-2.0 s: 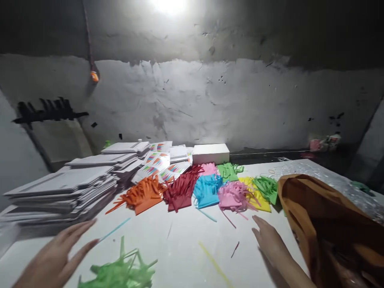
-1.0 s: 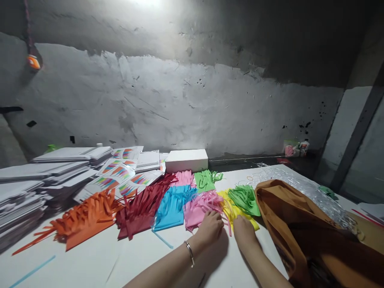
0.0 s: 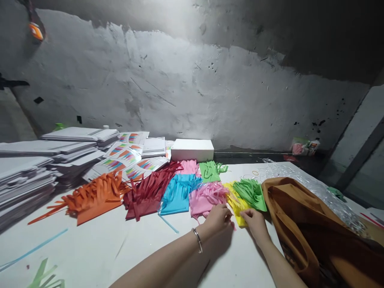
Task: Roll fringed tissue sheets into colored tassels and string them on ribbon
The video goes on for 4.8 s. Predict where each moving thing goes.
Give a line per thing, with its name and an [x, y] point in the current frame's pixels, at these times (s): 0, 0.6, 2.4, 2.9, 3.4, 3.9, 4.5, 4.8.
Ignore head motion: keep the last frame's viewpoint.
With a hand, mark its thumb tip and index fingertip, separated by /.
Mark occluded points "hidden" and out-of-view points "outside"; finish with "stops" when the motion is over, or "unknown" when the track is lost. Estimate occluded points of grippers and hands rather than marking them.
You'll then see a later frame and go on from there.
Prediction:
stack of yellow fringed tissue sheets: [237, 206] [240, 205] [246, 206] [222, 179] [232, 167] [243, 200] stops
yellow fringed tissue sheet: hidden hidden hidden [262, 203] hidden hidden outside outside
left hand: [233, 220]/[231, 217] [238, 215]/[236, 211] [251, 216]/[249, 209] [214, 153]/[213, 152] [236, 162]/[233, 160] outside/[273, 244] outside outside
right hand: [239, 211]/[241, 211] [236, 215]/[239, 214] [256, 213]/[255, 214] [273, 208]/[269, 209] unknown

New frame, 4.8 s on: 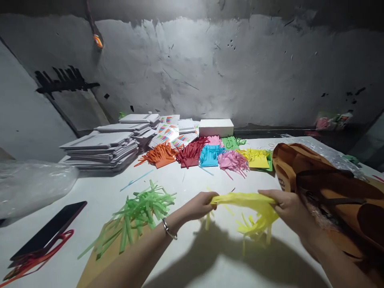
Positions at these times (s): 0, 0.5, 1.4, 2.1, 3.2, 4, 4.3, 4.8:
yellow fringed tissue sheet: [243, 201] [217, 243] [217, 248] [224, 255] [222, 245] [221, 249] [222, 245] [218, 243]
left hand: [210, 208]/[219, 207] [170, 264]/[195, 235] [184, 270]/[194, 247] [215, 266]/[219, 271] [215, 245]/[217, 243] [213, 252]/[217, 256] [207, 243]/[207, 252] [209, 240]/[208, 245]
right hand: [275, 202]/[258, 194] [239, 256]/[227, 246] [243, 271]/[231, 263] [240, 263]/[233, 262] [230, 249]/[223, 249] [232, 253]/[223, 251] [238, 241]/[238, 253] [229, 245]/[223, 247]

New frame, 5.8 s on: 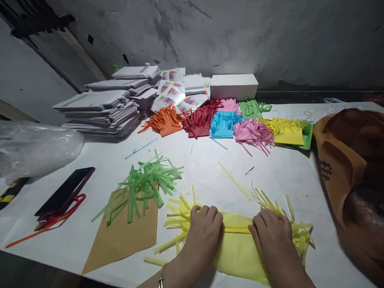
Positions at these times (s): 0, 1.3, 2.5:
yellow fringed tissue sheet: [236, 229] [238, 227] outside
left hand: [218, 222]/[220, 227] [229, 228]/[228, 233] outside
right hand: [253, 222]/[251, 229] [253, 227]/[245, 234] unknown

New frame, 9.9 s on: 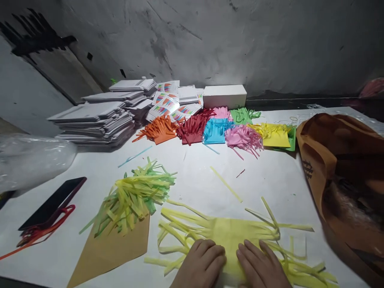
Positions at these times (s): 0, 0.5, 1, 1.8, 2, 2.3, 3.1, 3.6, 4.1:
yellow fringed tissue sheet: [233, 244] [233, 239] [229, 237] [229, 241] [230, 241] [227, 240] [227, 246] [222, 246] [227, 247]
left hand: [225, 268]/[228, 263] [214, 228]/[215, 240] [217, 232]/[216, 232] [211, 231]/[211, 242] [211, 231]/[211, 240] [215, 238]/[219, 238] [207, 243]/[212, 247] [213, 245]/[218, 251] [210, 241]/[215, 249]
right hand: [245, 278]/[237, 256] [252, 238]/[252, 251] [242, 252]/[232, 247] [247, 233]/[249, 248] [246, 233]/[243, 234] [237, 245]/[230, 252] [246, 232]/[245, 241] [233, 243]/[227, 252] [246, 244]/[241, 251]

